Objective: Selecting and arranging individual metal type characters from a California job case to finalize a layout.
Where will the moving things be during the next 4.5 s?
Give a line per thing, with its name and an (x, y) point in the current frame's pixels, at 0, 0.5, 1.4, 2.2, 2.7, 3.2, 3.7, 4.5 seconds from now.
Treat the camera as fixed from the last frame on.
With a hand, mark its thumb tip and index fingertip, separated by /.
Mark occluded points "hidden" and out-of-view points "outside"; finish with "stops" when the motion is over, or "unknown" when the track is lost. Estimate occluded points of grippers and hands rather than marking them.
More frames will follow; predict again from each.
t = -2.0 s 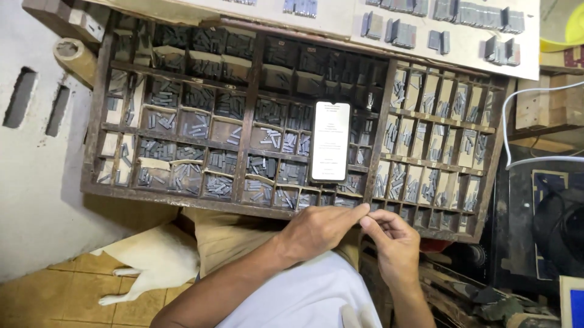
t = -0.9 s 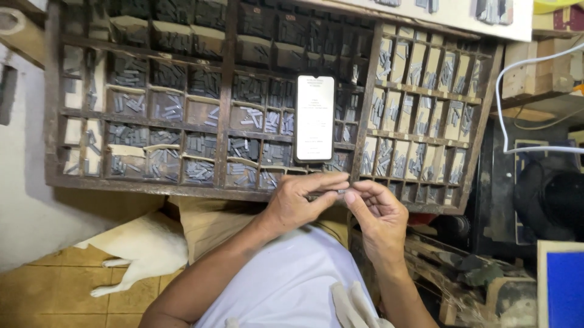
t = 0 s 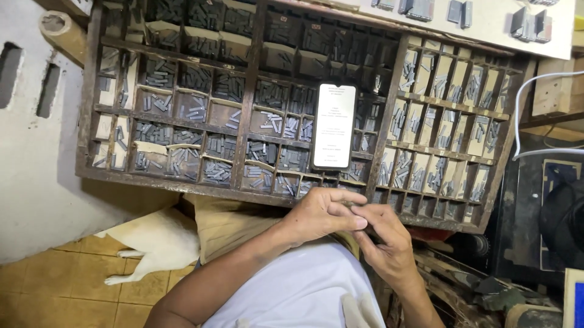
left hand: (363, 224)/(367, 200) (361, 228)/(368, 201) (294, 167)/(302, 164) (293, 164)/(300, 161) (292, 165)/(299, 162) (293, 164)/(299, 159) (293, 165)/(299, 162) (293, 163)/(298, 154)
right hand: (355, 229)/(356, 207) (353, 228)/(354, 211) (343, 156)/(339, 140) (356, 159)/(351, 144) (350, 166)/(346, 150) (307, 180)/(315, 152) (325, 183)/(339, 158) (315, 183)/(330, 154)

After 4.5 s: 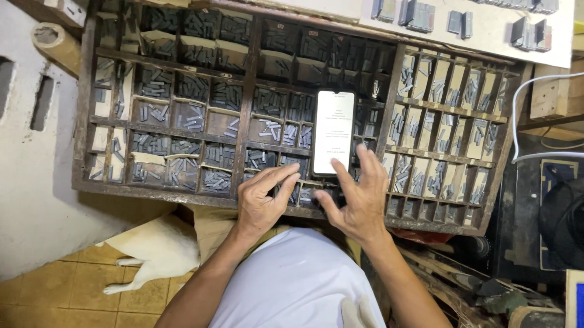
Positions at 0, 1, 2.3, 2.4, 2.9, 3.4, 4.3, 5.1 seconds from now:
smartphone with lit white screen: (333, 133) (333, 133) (338, 144) (337, 143) (337, 142) (332, 143) (320, 126) (320, 126)
small bunch of metal type: hidden (311, 190) (336, 206) (337, 206) (334, 205) (330, 202) hidden (313, 200)
left hand: (295, 173)/(300, 164) (309, 195)/(307, 161) (335, 214)/(325, 167) (336, 212)/(325, 166) (335, 214)/(320, 164) (331, 209)/(311, 159) (296, 188)/(303, 180) (314, 202)/(315, 179)
right hand: (317, 192)/(331, 163) (364, 162)/(360, 141) (374, 169)/(366, 154) (364, 178)/(361, 163) (345, 196)/(343, 176) (346, 186)/(365, 162) (377, 183)/(387, 171) (348, 197)/(347, 192)

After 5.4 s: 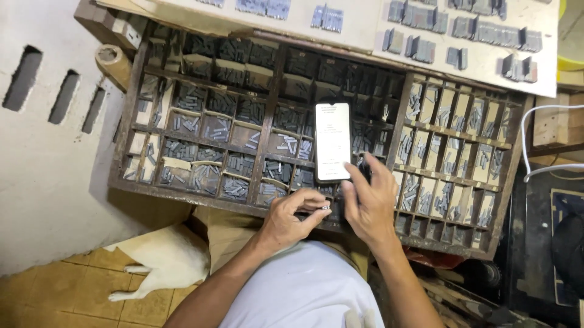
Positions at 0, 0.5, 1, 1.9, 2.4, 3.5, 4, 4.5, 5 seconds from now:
left hand: (327, 211)/(327, 197) (327, 206)/(324, 190) (325, 202)/(306, 160) (326, 206)/(312, 164) (325, 207)/(313, 164) (326, 208)/(316, 167) (326, 211)/(321, 172) (324, 210)/(316, 170) (324, 211)/(316, 170)
right hand: (348, 180)/(347, 165) (390, 172)/(384, 161) (378, 178)/(376, 170) (332, 159)/(332, 142) (341, 180)/(338, 167) (329, 190)/(351, 160) (337, 180)/(362, 146) (351, 184)/(359, 141) (349, 180)/(363, 141)

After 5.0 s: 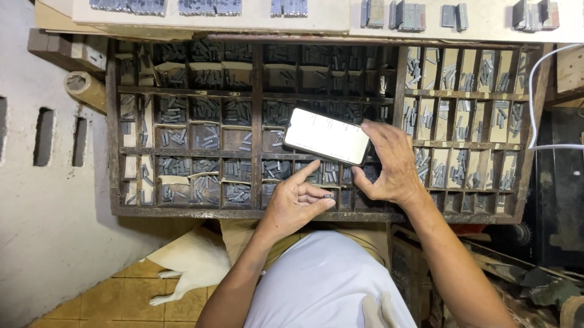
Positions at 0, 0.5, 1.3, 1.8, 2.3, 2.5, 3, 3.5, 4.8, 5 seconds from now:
small bunch of metal type: (329, 196) (329, 197) (328, 196) (327, 197) (323, 197) (312, 189) (301, 183) (300, 190) (336, 206) (337, 206)
left hand: (330, 205)/(316, 162) (329, 204)/(315, 162) (330, 205)/(313, 160) (328, 207)/(306, 151) (327, 210)/(306, 150) (316, 195)/(290, 151) (302, 186)/(291, 157) (300, 191)/(292, 168) (337, 209)/(332, 180) (338, 209)/(334, 179)
right hand: (351, 168)/(360, 125) (351, 168)/(361, 125) (349, 168)/(361, 124) (334, 180)/(354, 140) (322, 197)/(331, 159) (310, 212)/(316, 171) (353, 186)/(352, 181) (343, 170)/(334, 160) (344, 210)/(342, 206) (345, 210)/(343, 206)

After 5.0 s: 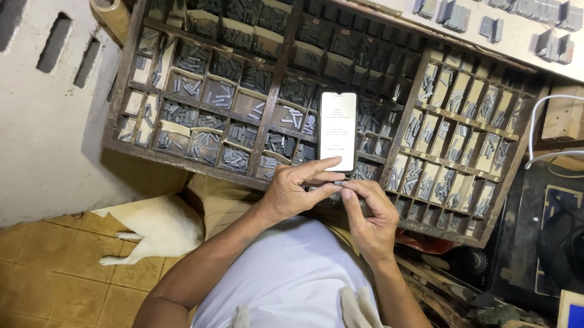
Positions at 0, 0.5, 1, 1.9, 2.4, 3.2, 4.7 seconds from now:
small bunch of metal type: (338, 183) (339, 184) hidden hidden hidden (374, 206) hidden
left hand: (337, 186)/(342, 157) (339, 188)/(343, 160) (317, 174)/(321, 166) (317, 174)/(320, 164) (340, 181)/(348, 174) (366, 210)/(380, 196) (352, 172)/(361, 166)
right hand: (344, 189)/(343, 185) (346, 190)/(344, 186) (460, 196)/(457, 189) (519, 154)/(515, 153) (391, 187)/(391, 181) (372, 208)/(366, 195) (432, 140)/(428, 131)

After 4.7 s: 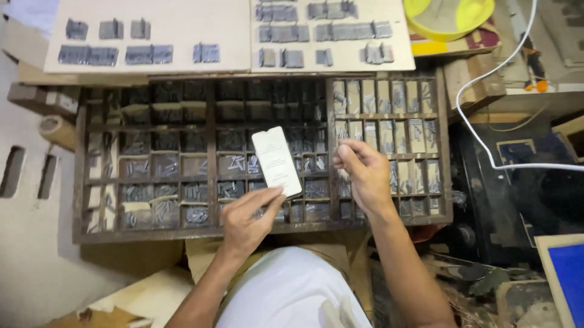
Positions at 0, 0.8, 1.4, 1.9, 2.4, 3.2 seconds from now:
left hand: (283, 197)/(284, 190) (315, 196)/(324, 185) (293, 212)/(298, 201) (277, 210)/(278, 194) unknown
right hand: (343, 148)/(341, 141) (324, 195)/(324, 183) outside (429, 80)/(418, 77) outside (424, 150)/(432, 136)

